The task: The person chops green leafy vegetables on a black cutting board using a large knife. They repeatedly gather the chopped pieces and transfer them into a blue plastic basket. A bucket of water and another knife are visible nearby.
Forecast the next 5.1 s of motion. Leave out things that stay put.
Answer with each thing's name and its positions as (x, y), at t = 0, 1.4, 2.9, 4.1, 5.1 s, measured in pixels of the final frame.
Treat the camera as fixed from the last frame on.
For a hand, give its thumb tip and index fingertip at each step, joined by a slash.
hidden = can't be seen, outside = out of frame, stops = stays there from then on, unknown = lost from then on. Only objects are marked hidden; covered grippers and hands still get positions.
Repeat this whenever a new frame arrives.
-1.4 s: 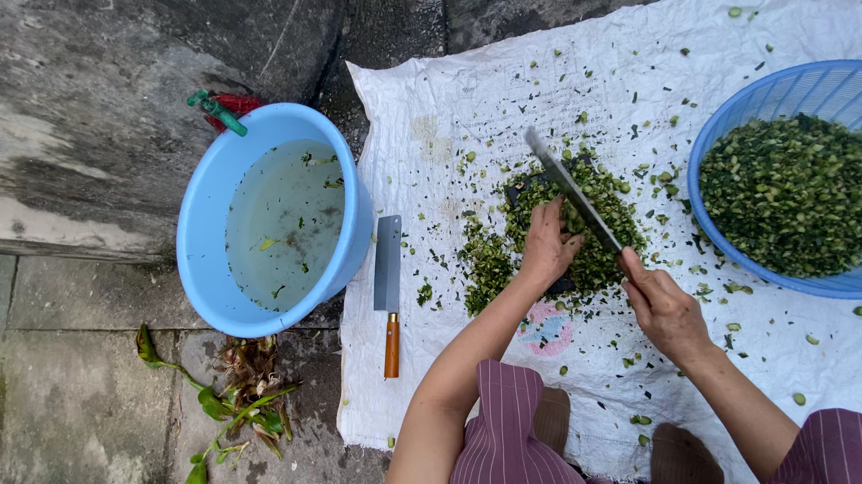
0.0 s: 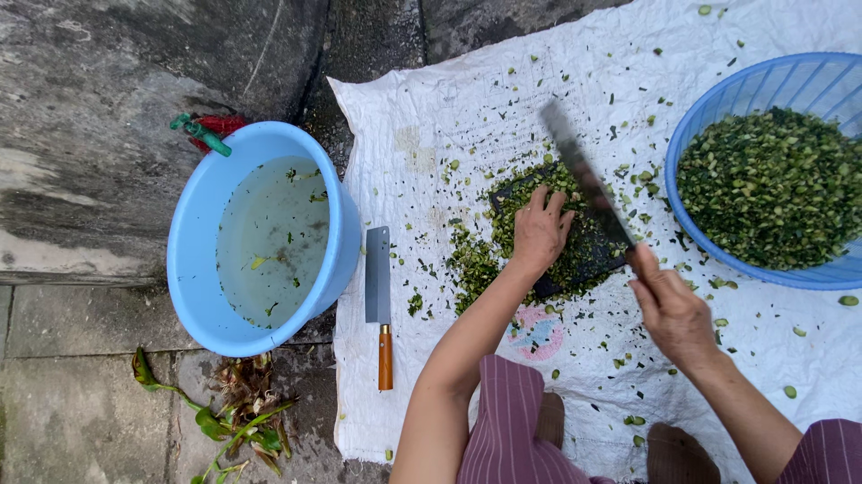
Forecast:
large cleaver with wooden handle: (598, 199) (562, 219) (663, 234) (569, 231) (571, 228)
left hand: (569, 215)/(562, 197) (543, 251)/(502, 212) (543, 206)/(534, 183) (559, 240)/(543, 212) (554, 237)/(533, 205)
right hand: (631, 285)/(638, 243) (613, 296)/(605, 260) (681, 328)/(693, 283) (614, 296)/(609, 257) (620, 297)/(610, 258)

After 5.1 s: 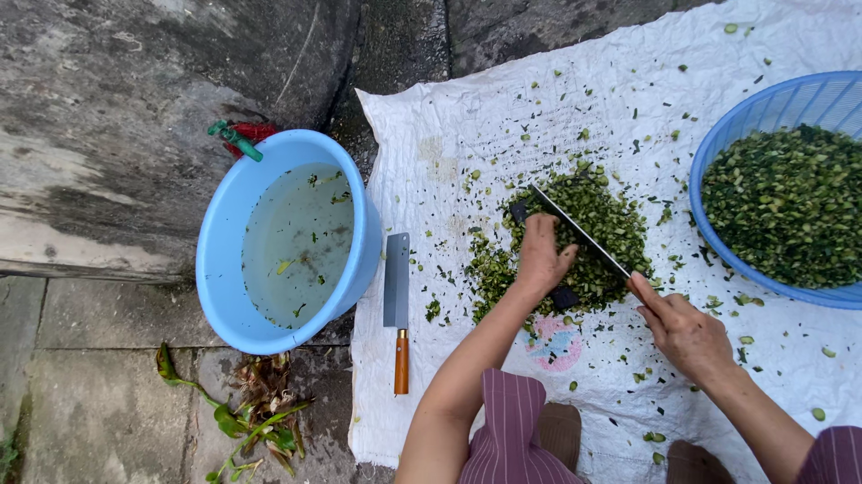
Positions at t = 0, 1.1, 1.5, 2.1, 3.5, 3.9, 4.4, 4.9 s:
large cleaver with wooden handle: (590, 242) (598, 224) (600, 237) (618, 210) (586, 226) (591, 219) (602, 222) (603, 219)
left hand: (572, 250)/(552, 218) (574, 278)/(563, 259) (601, 322)/(630, 310) (584, 229)/(574, 214) (556, 257)/(528, 231) (564, 299)/(531, 242) (571, 251)/(544, 212) (580, 248)/(559, 213)
right hand: (640, 314)/(630, 274) (649, 311)/(649, 271) (647, 316)/(643, 275) (659, 309)/(670, 265) (640, 314)/(638, 278) (648, 315)/(649, 277) (655, 315)/(656, 276) (646, 312)/(653, 272)

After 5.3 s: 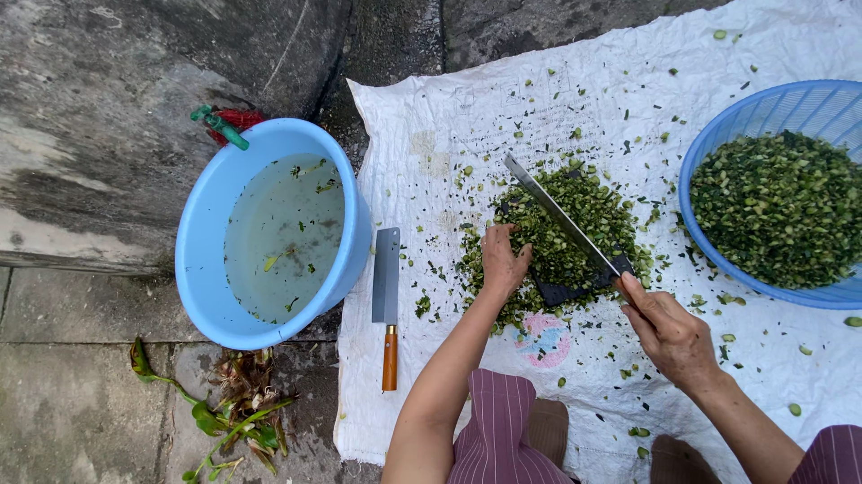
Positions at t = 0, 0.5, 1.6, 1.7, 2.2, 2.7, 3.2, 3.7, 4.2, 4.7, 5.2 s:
large cleaver with wooden handle: (570, 227) (576, 225) (593, 232) (595, 237) (623, 236) (610, 209) (570, 208) (564, 224) (575, 232) (567, 246) (581, 239)
left hand: (528, 248)/(513, 228) (542, 258)/(508, 222) (531, 237)/(516, 215) (531, 236)/(515, 211) (541, 199)/(507, 177) (589, 196)/(563, 171) (567, 258)/(550, 224) (554, 265)/(525, 231) (569, 269)/(544, 225) (552, 275)/(524, 237) (565, 268)/(533, 212)
right hand: (628, 314)/(624, 278) (632, 313)/(633, 275) (634, 310)/(633, 271) (643, 315)/(644, 276) (647, 316)/(656, 275) (631, 287)/(647, 249) (615, 307)/(624, 262) (618, 316)/(621, 279) (619, 311)/(615, 272) (616, 315)/(605, 277) (625, 311)/(623, 267)

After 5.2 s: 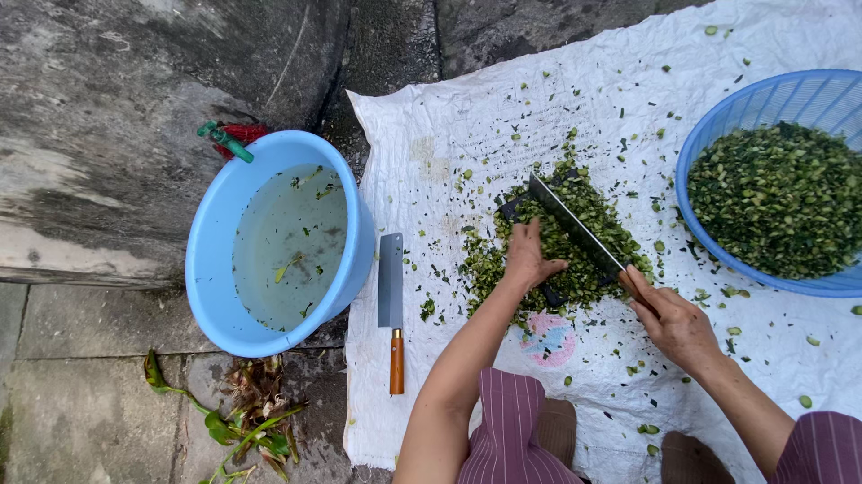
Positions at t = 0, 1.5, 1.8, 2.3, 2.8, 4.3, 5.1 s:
large cleaver with wooden handle: (585, 238) (584, 218) (564, 240) (592, 225) (590, 222) (610, 212) (628, 219)
left hand: (570, 268)/(536, 213) (534, 227)/(516, 204) (540, 227)/(511, 205) (565, 251)/(539, 212) (562, 282)/(537, 227) (528, 219)/(511, 192) (580, 183)/(555, 158)
right hand: (631, 308)/(628, 265) (627, 298)/(623, 257) (615, 306)/(601, 268) (634, 295)/(626, 252) (632, 295)/(625, 254) (651, 299)/(653, 260) (659, 289)/(664, 250)

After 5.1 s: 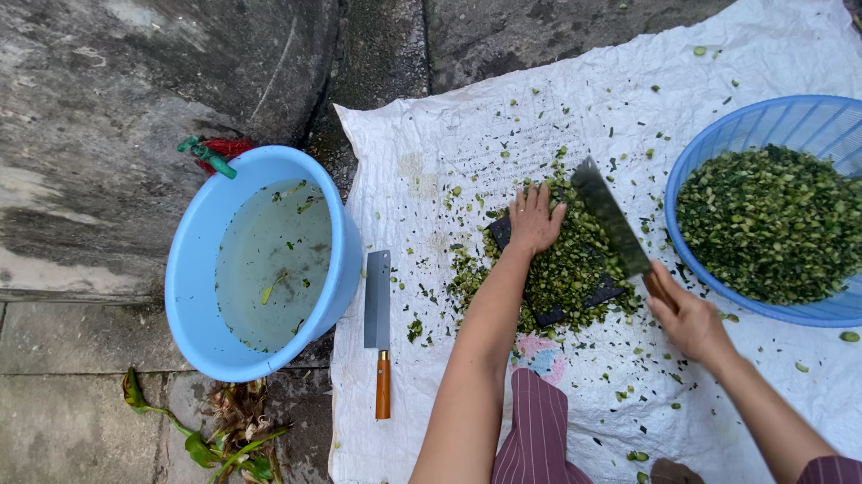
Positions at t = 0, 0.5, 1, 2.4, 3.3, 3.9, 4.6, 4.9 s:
large cleaver with wooden handle: (620, 233) (586, 227) (572, 236) (560, 246) (567, 241) (569, 231) (634, 275) (596, 271)
left hand: (571, 197)/(547, 170) (569, 231)/(550, 206) (539, 254)/(522, 230) (591, 341)/(615, 323) (537, 263)/(505, 234) (562, 272)/(535, 225) (570, 269)/(506, 223) (575, 254)/(530, 214)
right hand: (650, 304)/(655, 263) (611, 309)/(621, 261) (618, 313)/(608, 272) (614, 309)/(602, 271) (615, 321)/(607, 279) (619, 317)/(615, 275) (643, 358)/(667, 316) (608, 351)/(628, 307)

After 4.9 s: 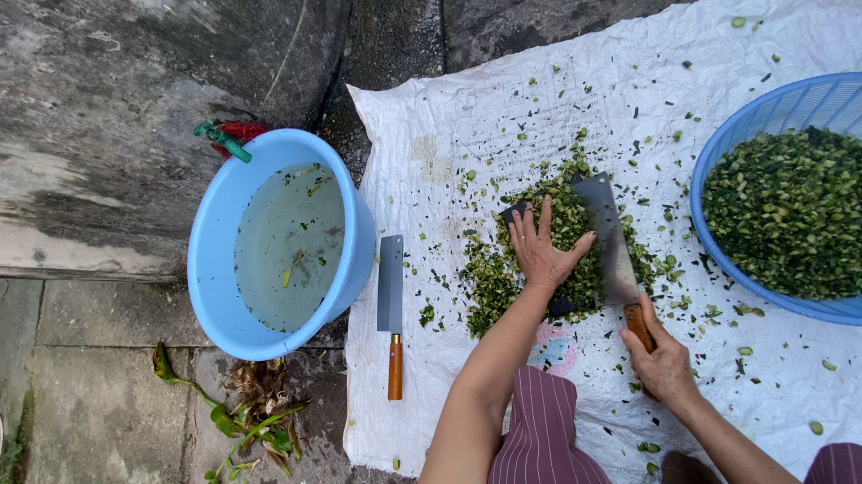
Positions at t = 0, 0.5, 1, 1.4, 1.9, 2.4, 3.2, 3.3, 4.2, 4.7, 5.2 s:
large cleaver with wooden handle: (614, 255) (595, 257) (816, 223) (807, 202) (590, 232) (638, 269) (668, 269) (734, 256) (632, 278) (638, 273) (688, 268)
black cutting board: (567, 245) (567, 245) (567, 245) (567, 245) (567, 245) (567, 245) (567, 245) (567, 245) (542, 240) (559, 231) (544, 219)
pile of chopped greens: (568, 239) (560, 231) (798, 195) hidden hidden hidden hidden hidden hidden hidden hidden
left hand: (593, 238)/(548, 196) (574, 224)/(555, 203) (794, 181)/(775, 135) (645, 187)/(629, 162) (547, 192)/(531, 167) (578, 306)/(553, 262) (675, 235)/(653, 188) (744, 215)/(749, 177) (532, 247)/(490, 237) (551, 221)/(516, 207) (537, 220)/(515, 187)
right hand: (623, 337)/(646, 293) (596, 330)/(617, 286) (756, 340)/(822, 297) (762, 332)/(844, 289) (640, 303)/(634, 263) (670, 351)/(685, 310) (664, 357)/(689, 311) (707, 360)/(746, 316) (666, 366)/(667, 319) (670, 362)/(672, 316) (688, 360)/(697, 315)

